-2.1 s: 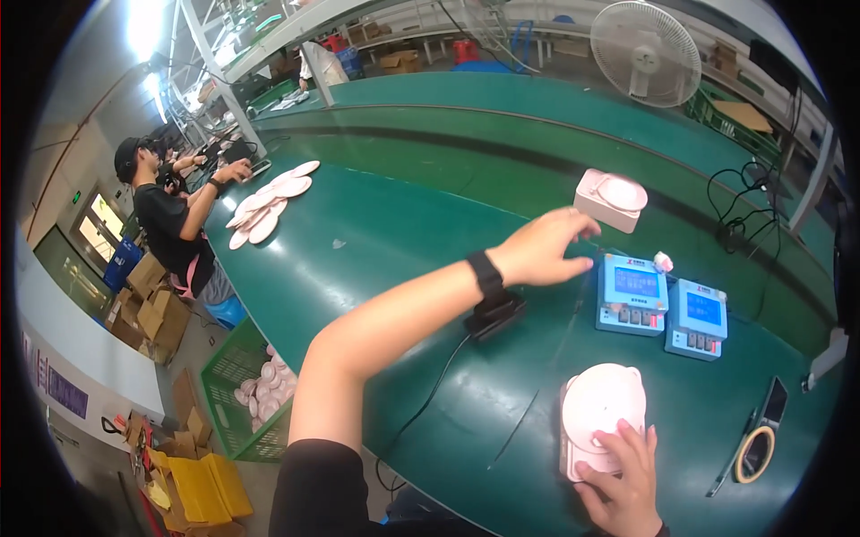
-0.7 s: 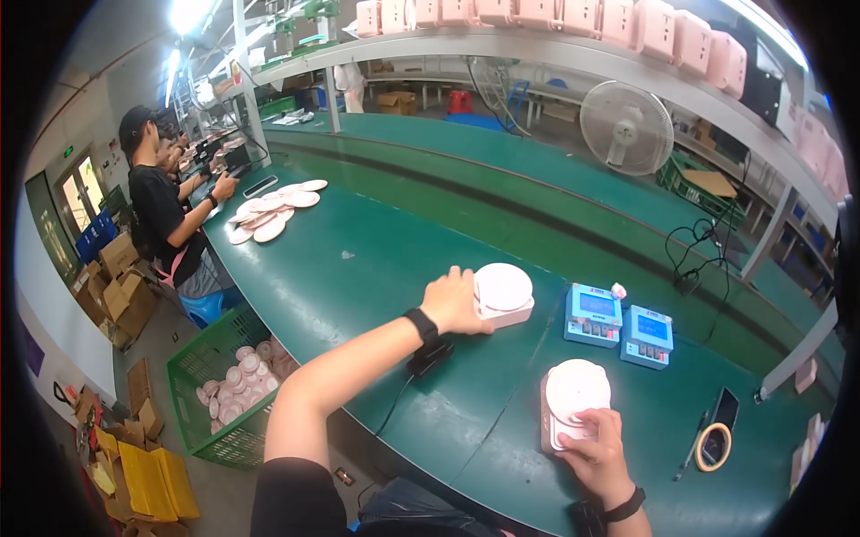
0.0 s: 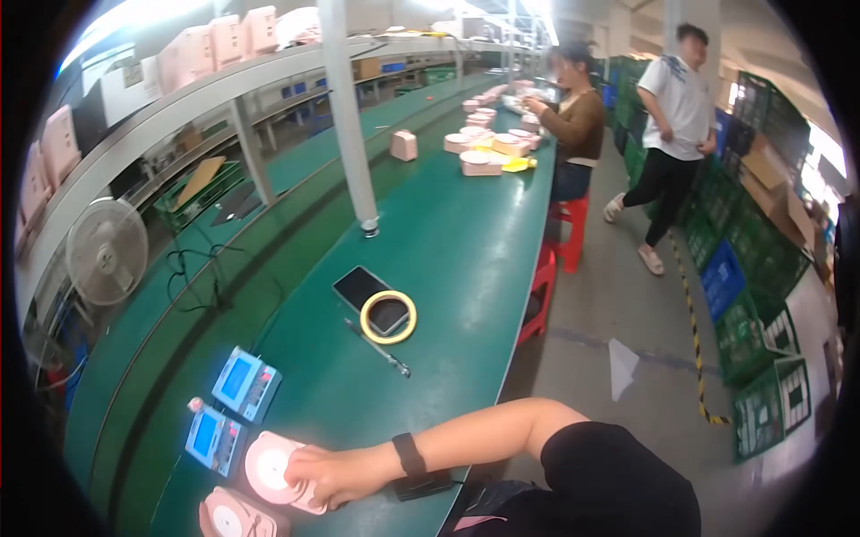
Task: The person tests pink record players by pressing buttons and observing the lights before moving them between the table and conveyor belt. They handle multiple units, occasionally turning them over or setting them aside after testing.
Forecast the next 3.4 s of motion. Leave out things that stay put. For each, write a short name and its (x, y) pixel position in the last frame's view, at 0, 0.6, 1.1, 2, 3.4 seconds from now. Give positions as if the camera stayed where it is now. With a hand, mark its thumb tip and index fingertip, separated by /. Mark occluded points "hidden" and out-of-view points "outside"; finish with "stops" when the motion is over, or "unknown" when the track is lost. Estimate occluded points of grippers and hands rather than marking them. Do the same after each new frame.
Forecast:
pink record player: (285, 470) (268, 449) (319, 330) (330, 204) (247, 287)
pink record player: (239, 517) (257, 522) (281, 522) stops
left hand: outside/(203, 508) outside/(221, 508) outside/(245, 498) outside/(240, 491) outside/(233, 491)
right hand: (334, 511)/(325, 506) (314, 475)/(295, 452) (331, 334)/(325, 309) (337, 221)/(342, 211) (364, 512)/(311, 503)

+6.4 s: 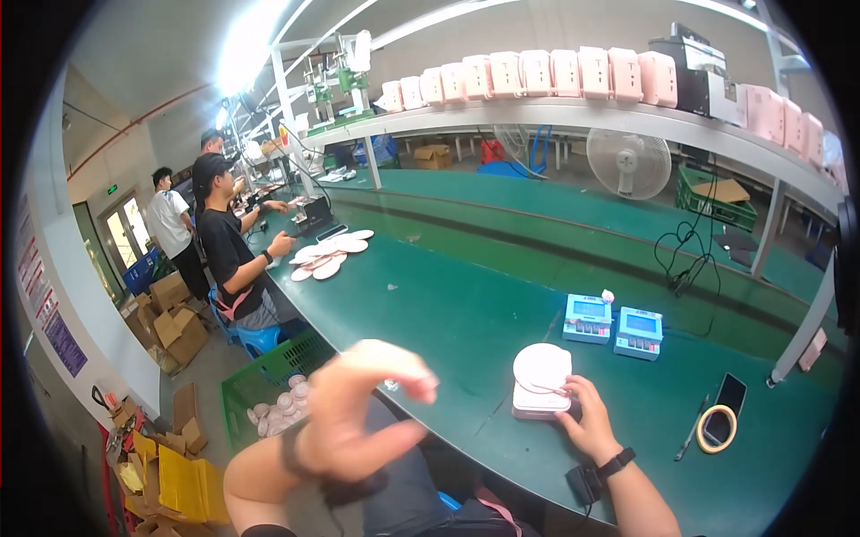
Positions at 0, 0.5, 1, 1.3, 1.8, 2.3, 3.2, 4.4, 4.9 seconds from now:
pink record player: (542, 380) (538, 378) (544, 385) (548, 394) (552, 400) stops
right hand: (557, 417)/(565, 390) (557, 415)/(564, 389) (560, 425)/(569, 396) (564, 437)/(574, 409) (564, 432)/(574, 406) (576, 412)/(587, 410) (576, 413)/(585, 410) (559, 439)/(575, 409) (559, 438)/(576, 408)

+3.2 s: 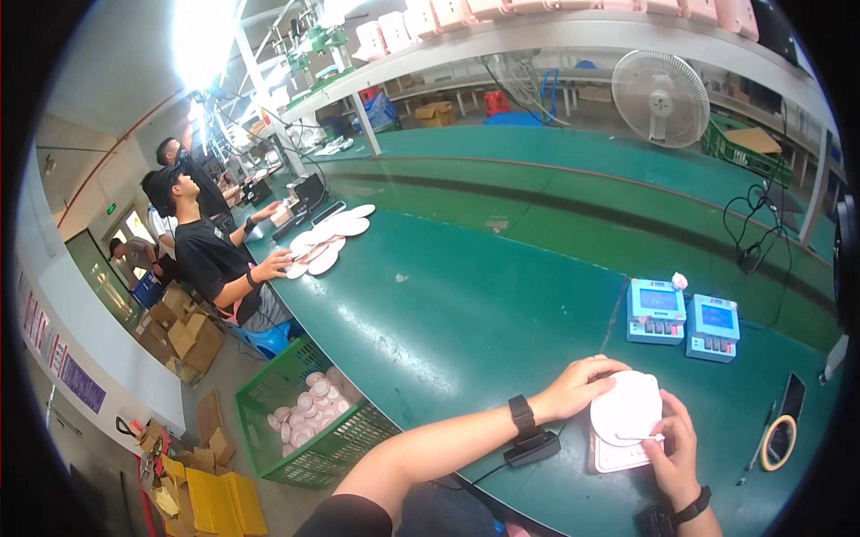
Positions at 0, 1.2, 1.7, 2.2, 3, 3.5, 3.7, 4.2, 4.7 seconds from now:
left hand: (612, 382)/(627, 372) (613, 379)/(625, 369) (613, 379)/(626, 370) (613, 379)/(625, 369) (613, 379)/(625, 369) (615, 377)/(626, 369) (613, 379)/(623, 370) (601, 364)/(613, 367) (610, 365)/(622, 367)
right hand: (645, 443)/(655, 437) (623, 473)/(644, 437) (622, 472)/(645, 436) unknown

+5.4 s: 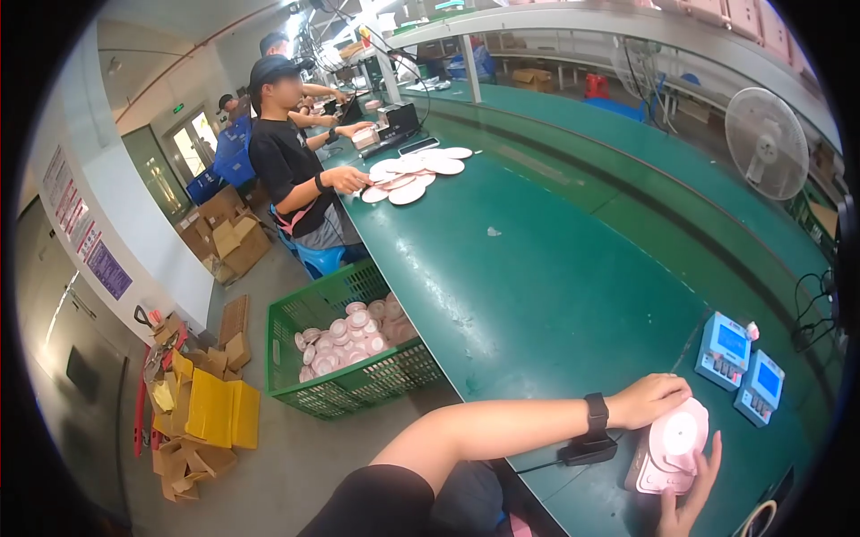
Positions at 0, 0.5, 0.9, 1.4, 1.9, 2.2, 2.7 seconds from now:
right hand: (673, 486)/(700, 452) (644, 500)/(654, 479) (642, 501)/(650, 482) (636, 510)/(646, 491) (635, 509)/(644, 490) (642, 501)/(648, 482) (644, 500)/(650, 482)

